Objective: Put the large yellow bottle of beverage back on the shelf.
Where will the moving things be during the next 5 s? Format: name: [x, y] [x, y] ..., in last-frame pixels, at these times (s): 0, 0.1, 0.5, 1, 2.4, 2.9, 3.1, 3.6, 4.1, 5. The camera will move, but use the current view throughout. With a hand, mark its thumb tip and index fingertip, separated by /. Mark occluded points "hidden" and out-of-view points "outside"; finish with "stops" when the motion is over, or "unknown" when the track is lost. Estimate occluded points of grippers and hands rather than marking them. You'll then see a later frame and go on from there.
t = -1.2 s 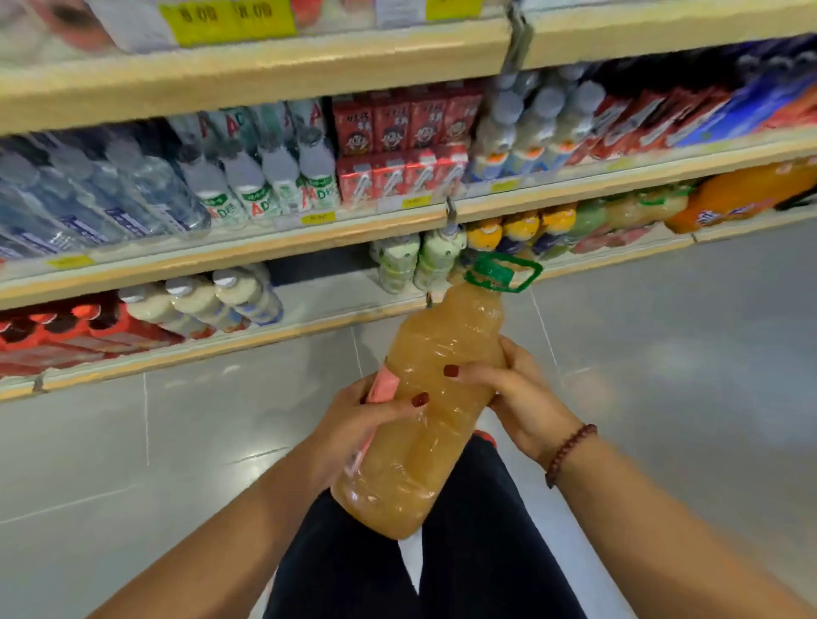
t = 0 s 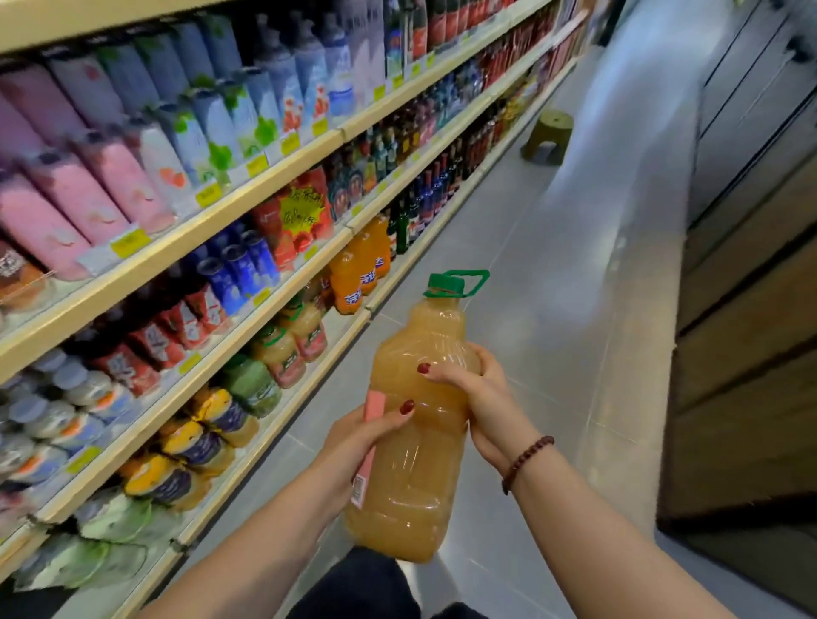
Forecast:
large yellow juice bottle with green cap: [417, 428] [420, 386] [440, 280] [464, 230] [355, 308] [334, 295] [330, 293] [327, 285] [324, 292] [328, 295]
left hand: [415, 414]/[412, 402] [419, 373]/[416, 367] [442, 263]/[434, 275] [468, 218]/[457, 232] [360, 308]/[353, 313] [341, 304]/[336, 304] [342, 304]/[332, 304] [336, 295]/[326, 301] [337, 308]/[329, 314] [334, 307]/[333, 313]
right hand: [416, 370]/[447, 341] [419, 333]/[450, 312] [445, 236]/[457, 239] [462, 212]/[451, 208] [356, 301]/[346, 300] [340, 293]/[325, 288] [341, 289]/[321, 285] [338, 291]/[324, 275] [342, 302]/[326, 283] [343, 299]/[338, 293]

